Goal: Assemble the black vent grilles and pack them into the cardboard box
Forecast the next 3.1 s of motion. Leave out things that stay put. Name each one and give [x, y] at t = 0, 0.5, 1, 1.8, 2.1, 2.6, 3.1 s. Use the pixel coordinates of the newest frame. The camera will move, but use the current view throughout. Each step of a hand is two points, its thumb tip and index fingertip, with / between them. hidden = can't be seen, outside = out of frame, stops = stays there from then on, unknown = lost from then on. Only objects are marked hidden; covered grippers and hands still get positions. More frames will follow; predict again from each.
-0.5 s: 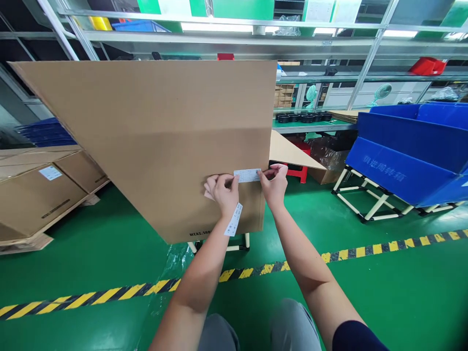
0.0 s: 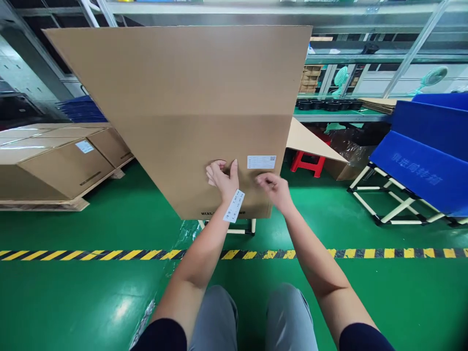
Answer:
white weight label: [234, 206] [240, 227] [260, 185] [259, 174] stops
left hand: [232, 161]/[224, 164] [232, 171]/[232, 173] [248, 183]/[246, 185] [246, 172]/[246, 174] stops
right hand: [256, 177]/[254, 181] [254, 212]/[256, 215] [273, 184]/[274, 187] [270, 172]/[272, 175] stops

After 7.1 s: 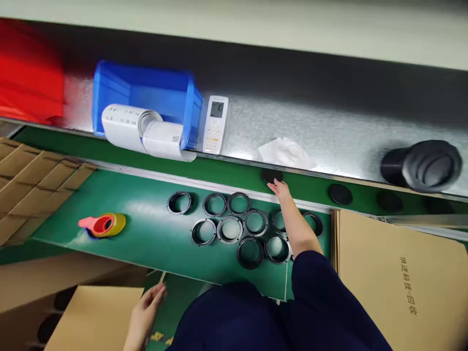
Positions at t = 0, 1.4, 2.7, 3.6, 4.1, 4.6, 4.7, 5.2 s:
round black vent grille: [272, 175] [149, 262] [136, 241] [174, 204] [178, 203] stops
round black vent grille: [340, 194] [340, 194] [340, 194] [340, 194] [340, 194] [320, 188] [302, 181] [170, 246]
right hand: [273, 179]/[276, 181] [158, 272]/[156, 249] [134, 262]/[136, 237] [169, 217]/[171, 195] [188, 190]/[192, 180] [311, 172]/[307, 174] [301, 176]/[299, 182] [153, 286]/[153, 295]

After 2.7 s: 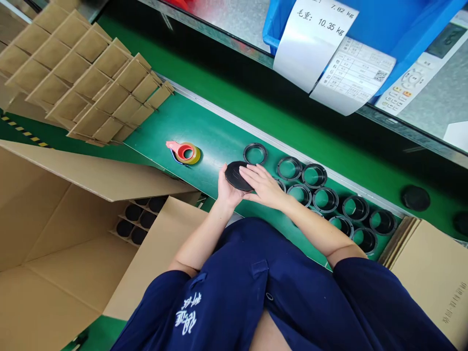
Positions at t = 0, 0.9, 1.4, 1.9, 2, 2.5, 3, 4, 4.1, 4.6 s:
round black vent grille: [240, 176] [250, 152] [254, 153] stops
round black vent grille: [415, 198] [415, 198] [415, 198] [395, 187] [376, 172] [259, 190] [233, 210] [267, 217] [268, 216] [268, 207]
left hand: [228, 166]/[242, 165] [228, 178]/[234, 176] [241, 181]/[245, 175] unknown
right hand: [243, 195]/[238, 173] [243, 162]/[248, 142] [275, 143]/[278, 133] [427, 169]/[416, 169] [407, 168]/[397, 174] [280, 223]/[266, 228] [256, 262]/[242, 249] [311, 221]/[278, 216] [307, 228]/[277, 214] [271, 225]/[269, 190]

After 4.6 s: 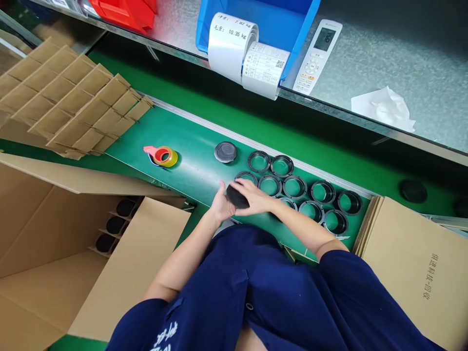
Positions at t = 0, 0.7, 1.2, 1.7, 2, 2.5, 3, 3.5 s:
round black vent grille: [237, 197] [251, 157] [255, 158] stops
round black vent grille: [413, 190] [413, 190] [372, 186] [317, 181] [275, 177] [245, 204] [232, 199] [218, 201]
left hand: [227, 180]/[243, 187] [242, 201]/[239, 193] unknown
right hand: [237, 211]/[234, 178] [241, 158]/[247, 146] unknown

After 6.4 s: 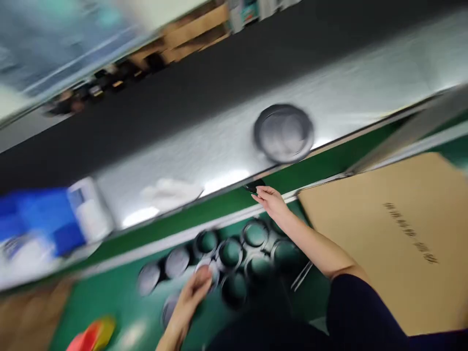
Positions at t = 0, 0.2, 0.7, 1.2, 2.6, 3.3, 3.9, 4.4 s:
round black vent grille: [171, 310] [171, 310] [171, 310] [171, 310] [171, 310] [167, 334] outside outside
round black vent grille: [256, 186] [172, 285] outside outside [192, 295] [205, 298] outside outside
black plastic vent ring: hidden hidden hidden hidden hidden [163, 345] outside hidden
black plastic vent ring: [208, 273] hidden hidden hidden hidden [209, 298] outside hidden
right hand: [259, 187]/[262, 188] [187, 303]/[191, 294] outside outside [188, 308]/[188, 277] [209, 308]/[196, 285] outside outside

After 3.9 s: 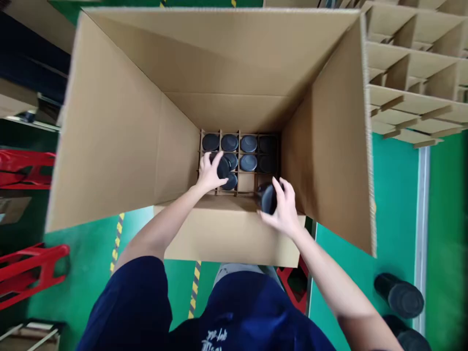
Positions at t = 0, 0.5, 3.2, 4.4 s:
round black vent grille: [221, 168] [249, 183] hidden hidden
round black vent grille: [268, 199] [265, 184] hidden hidden
flat printed cardboard sheet: hidden hidden outside [224, 165]
left hand: [228, 182]/[223, 155] [245, 192]/[256, 179] outside [128, 239]/[156, 223]
right hand: [262, 213]/[275, 182] [258, 191]/[267, 175] unknown

